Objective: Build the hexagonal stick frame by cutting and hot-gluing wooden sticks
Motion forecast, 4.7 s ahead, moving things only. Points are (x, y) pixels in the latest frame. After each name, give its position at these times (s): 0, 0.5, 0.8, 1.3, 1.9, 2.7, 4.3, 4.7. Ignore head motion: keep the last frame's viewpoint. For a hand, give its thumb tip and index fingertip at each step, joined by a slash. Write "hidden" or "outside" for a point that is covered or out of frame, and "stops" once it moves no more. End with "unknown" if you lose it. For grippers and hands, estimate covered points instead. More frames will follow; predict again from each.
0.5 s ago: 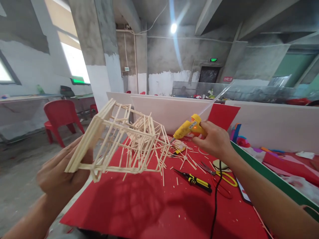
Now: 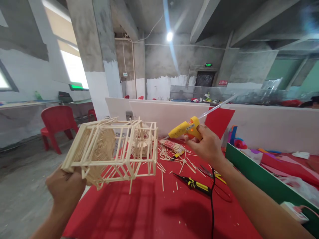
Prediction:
hexagonal wooden stick frame: (112, 149) (108, 150) (112, 147) (125, 150) (124, 151) (125, 152) (131, 155) (127, 150)
yellow hot glue gun: (187, 129) (191, 129) (191, 128) (169, 137) (171, 143) (178, 144) (180, 139) (192, 135)
right hand: (187, 137)/(193, 135) (190, 137)/(196, 134) (190, 136)/(197, 132) (173, 146)/(175, 140) (174, 152)/(174, 150) (176, 151)/(176, 149) (179, 149)/(187, 148) (189, 145)/(201, 147)

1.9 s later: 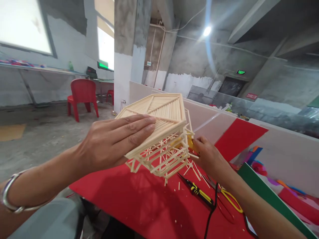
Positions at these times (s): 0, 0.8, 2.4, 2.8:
hexagonal wooden stick frame: (157, 134) (158, 136) (158, 140) (147, 135)
yellow hot glue gun: (188, 141) (196, 145) (201, 140) (218, 140)
left hand: (140, 150)/(157, 130) (143, 148)/(162, 134) (135, 132)/(153, 118) (130, 113)/(130, 118)
right hand: (190, 152)/(191, 149) (193, 151)/(193, 149) (198, 150)/(206, 151) (212, 149)/(226, 155)

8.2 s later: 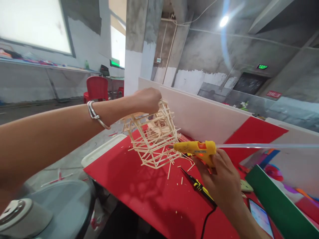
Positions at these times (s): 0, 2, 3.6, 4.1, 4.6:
hexagonal wooden stick frame: (151, 135) (141, 144) (143, 137) (143, 134) (143, 133)
left hand: (155, 110)/(154, 107) (108, 133)/(113, 116) (111, 125)/(115, 111) (112, 124)/(117, 111) (115, 121)/(118, 108)

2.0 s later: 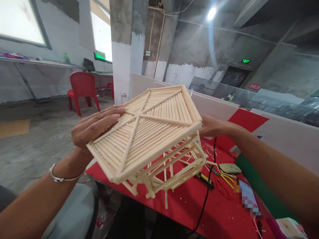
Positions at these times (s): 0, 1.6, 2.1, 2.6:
hexagonal wooden stick frame: (152, 141) (153, 134) (153, 132) (152, 130)
left hand: (119, 133)/(124, 116) (120, 125)/(126, 111) (121, 124)/(127, 111) (122, 121)/(128, 108)

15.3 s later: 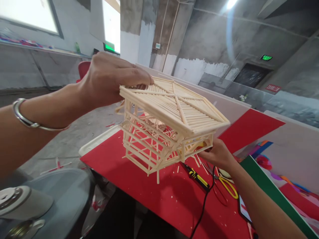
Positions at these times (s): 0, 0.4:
hexagonal wooden stick frame: (168, 123) (181, 125)
left hand: (150, 94)/(150, 86) (164, 101)/(169, 92)

